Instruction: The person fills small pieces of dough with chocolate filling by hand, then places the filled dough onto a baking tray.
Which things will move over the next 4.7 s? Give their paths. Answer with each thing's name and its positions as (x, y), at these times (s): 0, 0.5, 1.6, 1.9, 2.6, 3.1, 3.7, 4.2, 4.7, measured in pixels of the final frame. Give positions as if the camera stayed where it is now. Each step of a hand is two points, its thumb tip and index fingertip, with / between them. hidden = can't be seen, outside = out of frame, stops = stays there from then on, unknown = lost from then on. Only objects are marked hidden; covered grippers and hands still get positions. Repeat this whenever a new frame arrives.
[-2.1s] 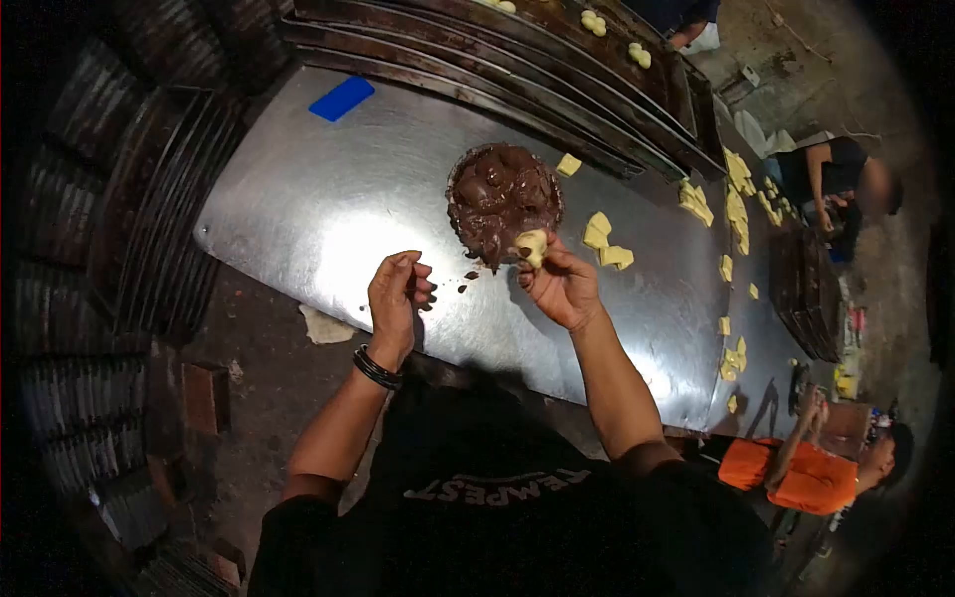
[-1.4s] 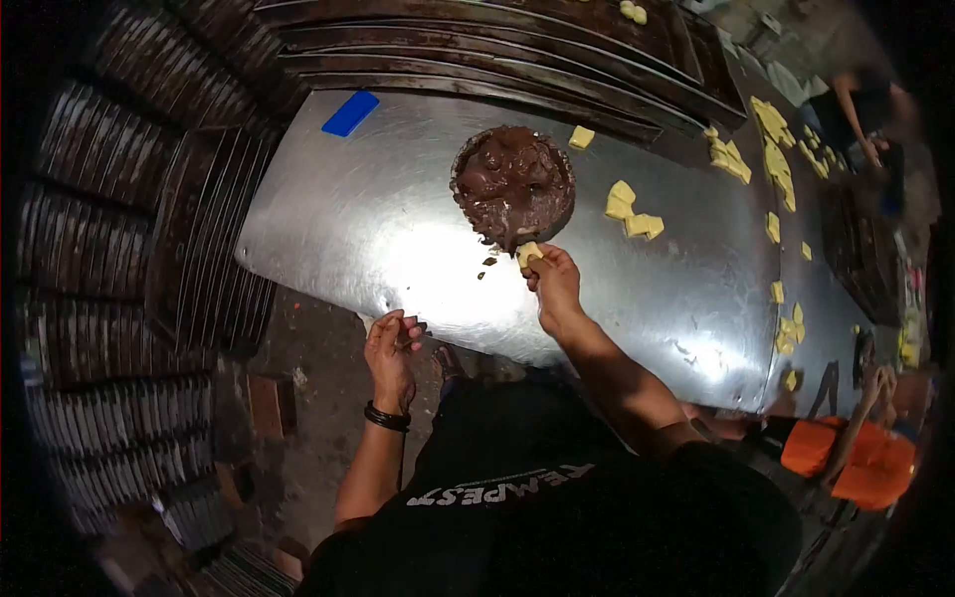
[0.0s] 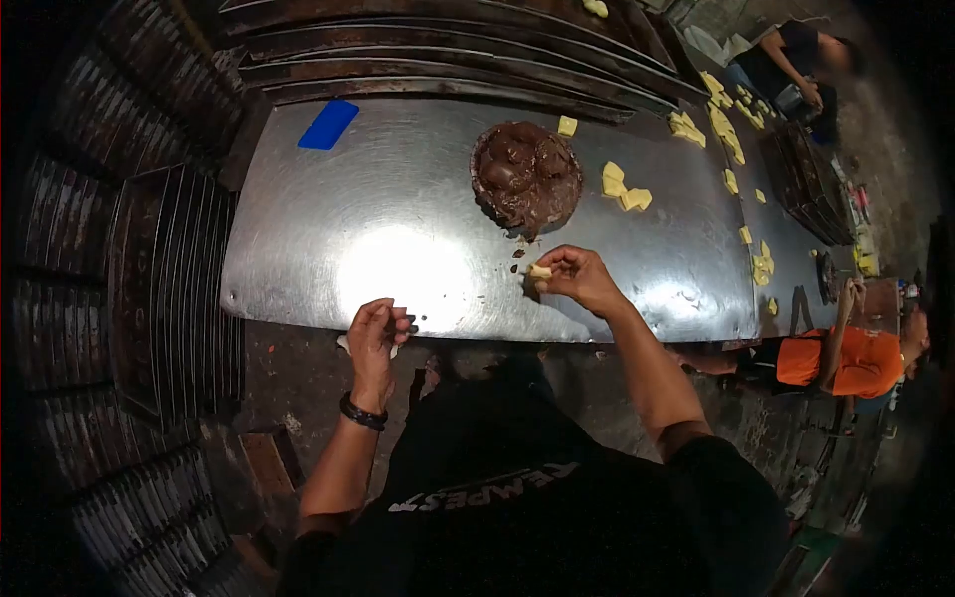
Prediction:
yellow dough piece: (539, 272) (579, 287) (612, 257) (627, 288) (638, 272) (648, 257) (625, 242) stops
yellow dough piece: (642, 199) (642, 199) (642, 199) (642, 199) (642, 199) (642, 199) (641, 190) (674, 246) (652, 326)
left hand: (382, 306)/(391, 300) (569, 281)/(574, 279) (633, 271)/(624, 257) (620, 281)/(619, 275) (522, 275)/(526, 268) (518, 254)/(523, 246) (633, 264)/(627, 252) (692, 236)/(681, 224) (656, 286)/(614, 247)
right hand: (541, 285)/(539, 269) (595, 282)/(584, 270) (625, 270)/(626, 253) (638, 315)/(634, 313) (619, 276)/(619, 271) (641, 254)/(646, 244) (639, 192)/(646, 188) (682, 259)/(684, 244) (666, 316)/(623, 295)

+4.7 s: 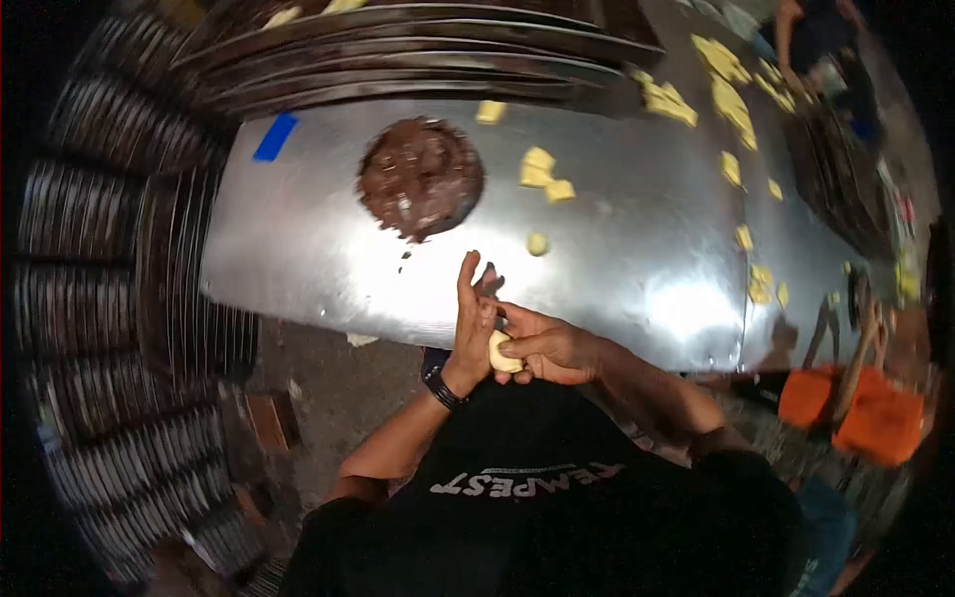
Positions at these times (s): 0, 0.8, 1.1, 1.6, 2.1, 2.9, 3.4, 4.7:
yellow dough piece: (504, 352) (393, 212) (390, 265) (497, 278) (570, 330) (514, 283) (551, 307) (650, 302)
left hand: (489, 308)/(470, 254) (290, 300)/(298, 297) (296, 285)/(305, 281) (470, 272)/(490, 266) (542, 336)/(547, 327) (463, 329)/(459, 301) (534, 316)/(534, 310) (587, 294)/(592, 285)
right hand: (505, 346)/(476, 310) (403, 233)/(382, 216) (395, 270)/(384, 254) (519, 282)/(494, 247) (597, 330)/(581, 321) (532, 287)/(524, 268) (570, 302)/(568, 293) (661, 321)/(659, 319)

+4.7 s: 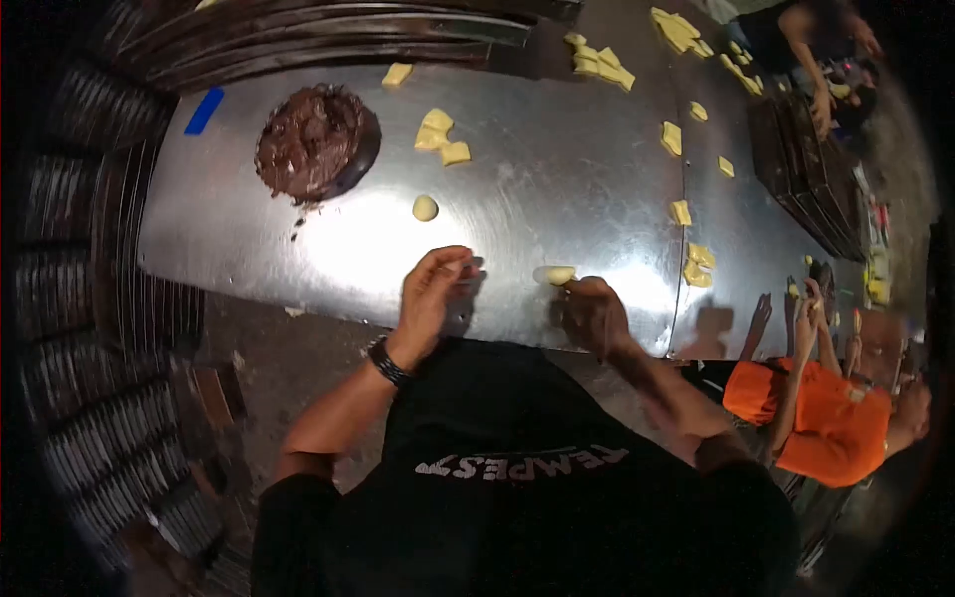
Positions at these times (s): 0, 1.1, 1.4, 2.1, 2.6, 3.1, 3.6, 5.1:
yellow dough piece: (557, 275) (577, 250) (455, 204) (448, 213) stops
yellow dough piece: (455, 154) (455, 154) (455, 154) (491, 221) (375, 271) (302, 180) (320, 194) (423, 269)
left hand: (455, 262)/(468, 253) (368, 199)/(392, 197) (379, 189)/(405, 194) (425, 246)/(420, 233) (320, 230)/(345, 210) (239, 282)/(246, 275) (239, 248)/(263, 230) (392, 258)/(405, 256)
right hand: (566, 297)/(563, 294) (566, 245)/(574, 241) (441, 197)/(453, 194) (487, 223)/(488, 207) (364, 273)/(341, 238) (307, 180)/(295, 171) (328, 190)/(312, 167) (450, 277)/(437, 246)

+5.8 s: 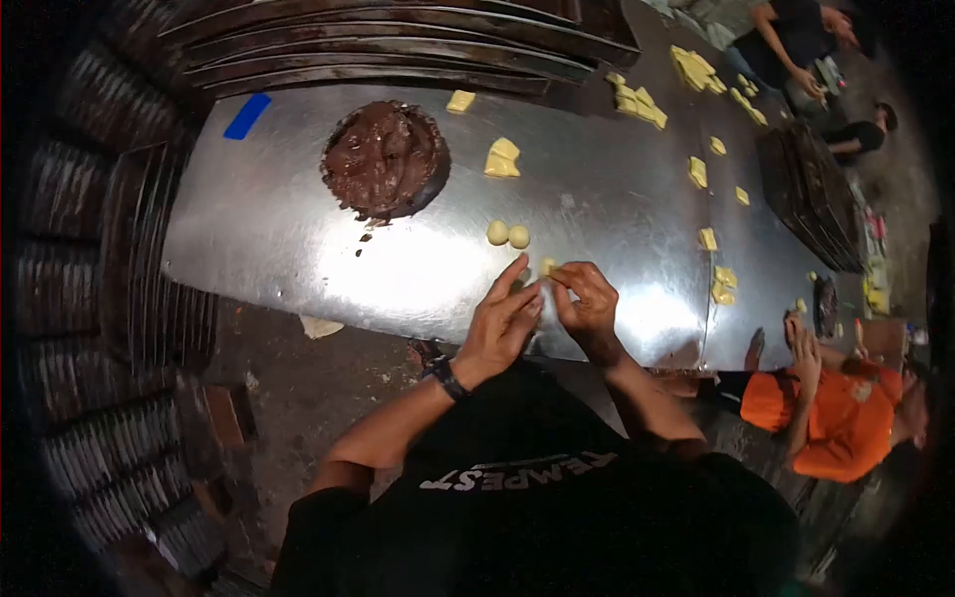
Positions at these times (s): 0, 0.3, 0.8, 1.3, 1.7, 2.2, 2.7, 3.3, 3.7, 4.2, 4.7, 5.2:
yellow dough piece: (549, 269) (579, 295) (590, 281) (600, 267) (508, 201) (508, 208) stops
yellow dough piece: (504, 149) (504, 149) (504, 149) (504, 149) (504, 149) (515, 151) (567, 277) (386, 189) (402, 226) (524, 299) (533, 265) (591, 277)
left hand: (537, 307)/(540, 282) (458, 286)/(468, 276) (437, 299)/(436, 283) (455, 272)/(462, 264) (458, 218)/(468, 222) (528, 188)/(506, 163) (560, 239)/(555, 222) (316, 315)/(319, 306) (309, 254)/(342, 237) (498, 294)/(501, 289) (539, 285)/(537, 263) (484, 246)/(495, 239)
right hand: (559, 283)/(554, 269) (586, 320)/(586, 315) (585, 258)/(584, 251) (598, 264)/(601, 254) (493, 207)/(502, 192) (520, 150)/(529, 137) (579, 275)/(564, 234) (394, 190)/(375, 182) (413, 222)/(392, 202) (552, 301)/(533, 282) (547, 273)/(546, 261) (579, 270)/(581, 271)

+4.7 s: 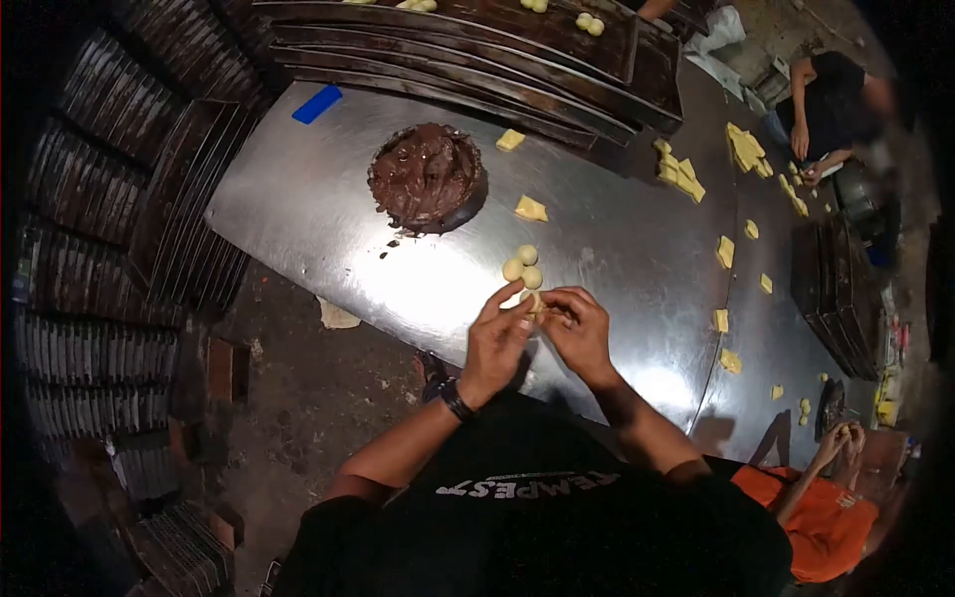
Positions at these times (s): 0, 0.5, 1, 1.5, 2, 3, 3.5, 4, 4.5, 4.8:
yellow dough piece: (513, 270) (513, 270) (513, 270) (513, 270) (520, 265) (303, 3) stops
yellow dough piece: (531, 278) (531, 278) (531, 278) (531, 278) (528, 273) (312, 2) stops
yellow dough piece: (527, 255) (527, 255) (527, 255) (527, 255) (527, 255) outside stops
yellow dough piece: (533, 303) (588, 329) (606, 339) (621, 348) (535, 263) outside stops
bunch of yellow dough pieces: (679, 175) (679, 175) (679, 175) (679, 175) (679, 175) (679, 175) (679, 175) (679, 175) (665, 181) (579, 186)
left hand: (530, 321)/(535, 301) (493, 275)/(504, 272) (474, 250)/(477, 248) (529, 221)/(535, 238) (512, 244)/(521, 245) (280, 221)/(280, 210) (294, 226)/(295, 210) (477, 326)/(461, 288) (480, 320)/(461, 286) (473, 312)/(463, 289)
right hand: (544, 314)/(546, 302) (579, 320)/(581, 322) (595, 322)/(598, 318) (605, 340)/(611, 332) (505, 264)/(531, 253) outside (495, 164)/(491, 165) (680, 173)/(703, 176) (652, 171)/(660, 157) (587, 186)/(592, 172)

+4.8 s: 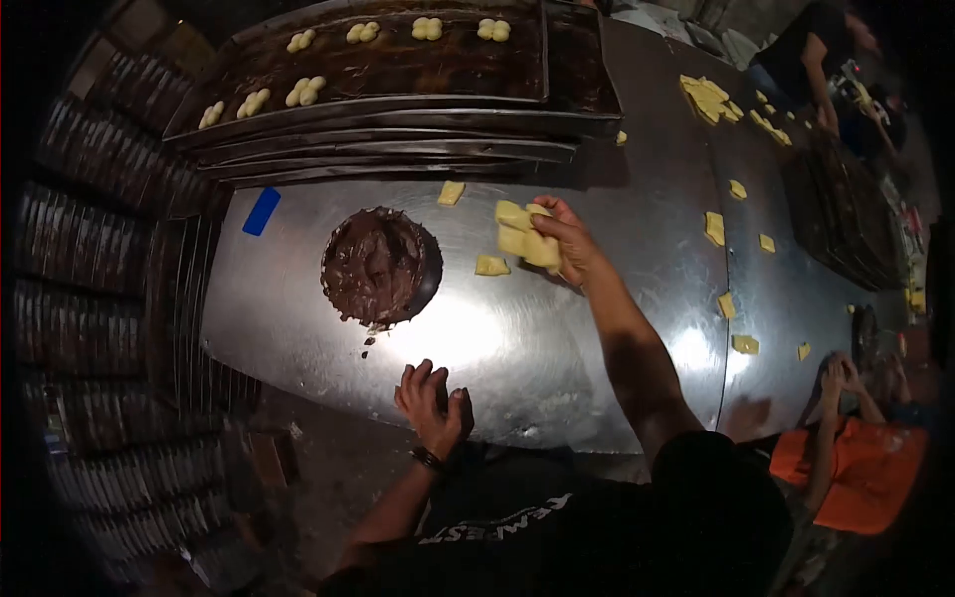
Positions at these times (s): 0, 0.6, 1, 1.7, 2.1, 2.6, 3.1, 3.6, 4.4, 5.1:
yellow dough piece: hidden (539, 363) (485, 440) (368, 310) (376, 351) (431, 347) (355, 328) (460, 344) (460, 383) (505, 367)
left hand: (458, 393)/(443, 374) (513, 355)/(512, 337) (472, 406)/(472, 368) (330, 415)/(331, 408) (325, 396)/(345, 380) (376, 398)/(384, 391) (351, 429)/(354, 423) (375, 399)/(389, 387) (431, 384)/(437, 376) (492, 403)/(515, 372)
right hand: (536, 231)/(538, 210) (543, 364)/(553, 347) (489, 434)/(483, 383) (382, 311)/(365, 304) (392, 353)/(373, 330) (434, 354)/(421, 335) (369, 326)/(350, 326) (474, 346)/(449, 324) (484, 385)/(469, 367) (518, 382)/(516, 368)

